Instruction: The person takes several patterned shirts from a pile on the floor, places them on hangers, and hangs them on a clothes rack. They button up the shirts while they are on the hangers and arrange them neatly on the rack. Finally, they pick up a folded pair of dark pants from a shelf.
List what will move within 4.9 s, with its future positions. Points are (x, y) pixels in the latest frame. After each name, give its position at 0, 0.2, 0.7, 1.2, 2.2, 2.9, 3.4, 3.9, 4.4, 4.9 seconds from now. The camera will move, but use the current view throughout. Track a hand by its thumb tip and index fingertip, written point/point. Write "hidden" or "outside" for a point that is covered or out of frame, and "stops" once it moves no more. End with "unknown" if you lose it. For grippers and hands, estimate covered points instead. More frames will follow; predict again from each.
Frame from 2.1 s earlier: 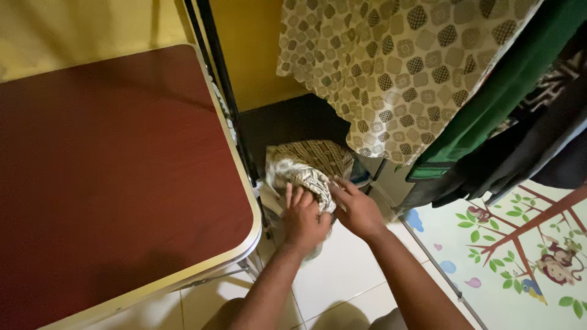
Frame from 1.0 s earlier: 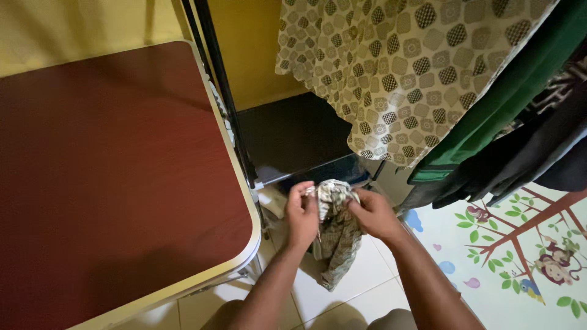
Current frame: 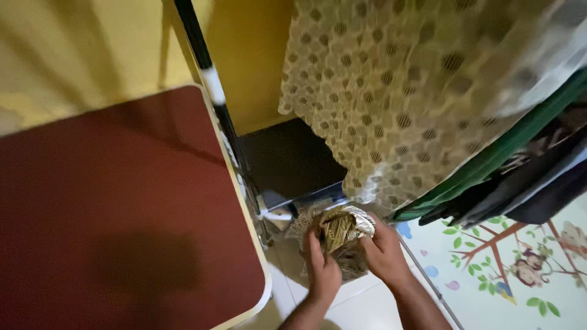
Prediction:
brown and cream striped batik shirt: (341, 237) (354, 226) (444, 297) outside outside (370, 257) (340, 318) (315, 322) (282, 289) (300, 246)
left hand: (330, 242)/(320, 222) (329, 234)/(325, 217) (343, 160)/(354, 168) (419, 133)/(442, 143) (419, 85)/(433, 82) outside (481, 209)/(404, 171) (340, 112)/(339, 130) (348, 106)/(360, 131) (257, 78)/(263, 97)
right hand: (363, 234)/(353, 220) (389, 215)/(377, 199) outside/(535, 152) (579, 221)/(548, 195) (508, 324)/outside (434, 189)/(429, 202) (432, 158)/(418, 170) (476, 106)/(454, 120) (354, 195)/(343, 203) (390, 184)/(385, 188)

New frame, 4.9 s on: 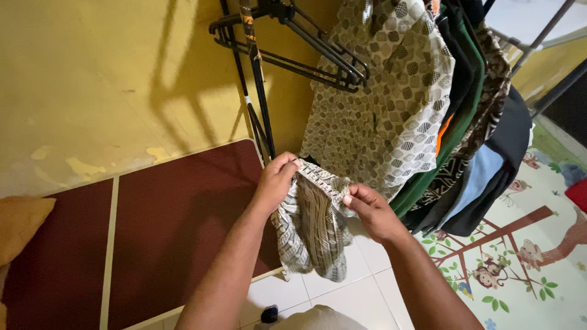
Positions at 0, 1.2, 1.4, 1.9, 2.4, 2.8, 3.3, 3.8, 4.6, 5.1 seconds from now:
brown and cream striped batik shirt: (314, 220) (322, 222) (323, 223) (331, 209) (327, 205) (320, 198) (302, 213) (297, 216) stops
black plastic hanger: (297, 48) (297, 48) (297, 48) (297, 48) (297, 48) (297, 48) (296, 43) (289, 40) (280, 40) (309, 73)
left hand: (297, 162)/(299, 167) (331, 176)/(337, 167) (334, 186)/(341, 176) (304, 161)/(309, 151) (314, 164)/(306, 150) (305, 148)/(299, 149) (301, 148)/(295, 146) (295, 152)/(290, 151) (297, 151)/(291, 153) (301, 144)/(297, 148)
right hand: (346, 198)/(344, 199) (377, 209)/(381, 200) (349, 195)/(353, 165) (362, 156)/(363, 148) (343, 146)/(340, 134) (339, 142)/(335, 133) (340, 96)/(346, 88) (331, 76)/(348, 70) (316, 88)/(322, 84) (337, 123)/(344, 119)

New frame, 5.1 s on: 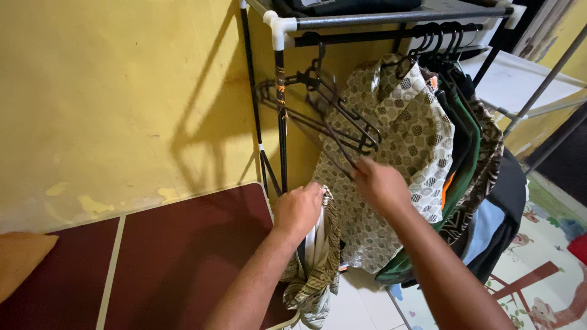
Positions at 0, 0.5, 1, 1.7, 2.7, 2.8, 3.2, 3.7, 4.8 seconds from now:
brown and cream striped batik shirt: (317, 258) (324, 254) (338, 255) (402, 298) (374, 290) (376, 286) (374, 284) (390, 271) (425, 289)
black plastic hanger: (328, 128) (391, 205) (445, 251) (450, 267) (443, 235) (435, 236) (416, 241) (408, 209) (428, 232)
left hand: (321, 190)/(316, 194) (324, 188)/(321, 187) (343, 185)/(339, 185) (411, 222)/(407, 216) (402, 207)/(398, 203) (396, 206)/(392, 203) (385, 211)/(374, 207) (384, 183)/(373, 182) (398, 208)/(390, 209)
right hand: (354, 172)/(360, 169) (446, 262)/(451, 257) (521, 326)/(522, 319) outside/(524, 323) (406, 285)/(410, 281) (427, 274)/(424, 267) (486, 250)/(482, 248) (474, 271)/(467, 263) (459, 243)/(459, 229)

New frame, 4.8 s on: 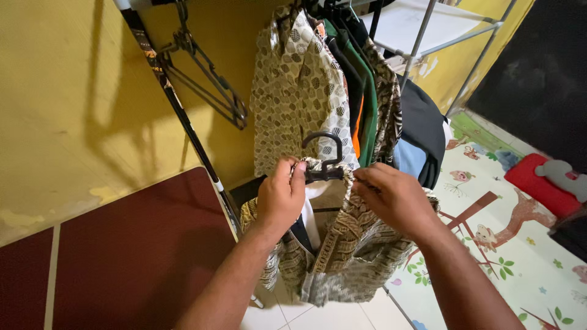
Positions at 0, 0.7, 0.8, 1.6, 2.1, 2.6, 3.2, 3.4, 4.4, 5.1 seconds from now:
brown and cream striped batik shirt: (338, 237) (341, 222) (340, 218) (265, 200) (250, 163) (258, 130) (241, 136) (244, 123) (254, 133) (257, 134)
black plastic hanger: (324, 183) (351, 164) (349, 161) (236, 125) (214, 66) (211, 33) (204, 37) stops
left hand: (302, 166)/(298, 168) (295, 178)/(285, 176) (292, 176)/(282, 175) (183, 148)/(176, 147) (163, 96)/(158, 97) (168, 68)/(162, 71) (167, 101)/(135, 79) (193, 134)/(172, 119) (250, 172)/(247, 176) (254, 178)/(258, 183)
right hand: (356, 188)/(357, 175) (382, 167)/(383, 155) (383, 165)/(384, 152) (309, 129)/(306, 118) (294, 69)/(291, 60) (290, 30)/(291, 21) (283, 78)/(283, 56) (267, 139)/(268, 135) (267, 170)/(266, 171) (273, 175)/(276, 169)

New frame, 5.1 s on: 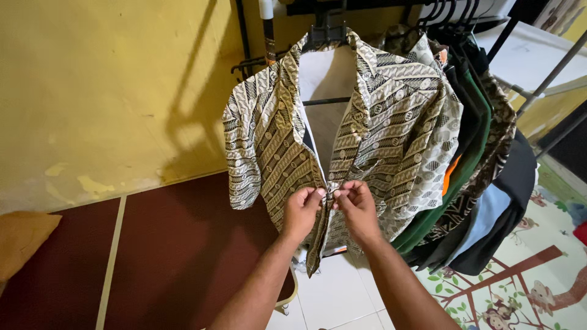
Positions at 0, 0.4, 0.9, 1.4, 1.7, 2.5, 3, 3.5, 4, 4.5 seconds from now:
right hand: (340, 192)/(344, 187) (335, 197)/(337, 190) (335, 197)/(338, 187) (334, 197)/(334, 188) (334, 199)/(333, 194) (333, 192)/(334, 180) (336, 190)/(335, 195) stops

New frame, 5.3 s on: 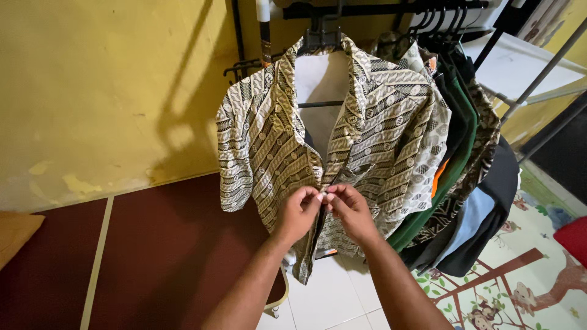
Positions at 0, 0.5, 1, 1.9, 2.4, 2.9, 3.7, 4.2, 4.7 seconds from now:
left hand: (320, 197)/(319, 196) (313, 189)/(312, 183) (315, 166)/(312, 166) (318, 166)/(315, 165) (318, 164)/(317, 162) (316, 162)/(318, 161) (312, 156)/(319, 165) (300, 147)/(299, 138) (316, 136)/(320, 137)
right hand: (330, 196)/(328, 192) (336, 184)/(337, 191) (332, 182)/(335, 183) (328, 171)/(327, 172) (333, 170)/(329, 167) (324, 167)/(325, 166) (321, 167)/(321, 158) (333, 153)/(339, 152) (340, 136)/(339, 138)

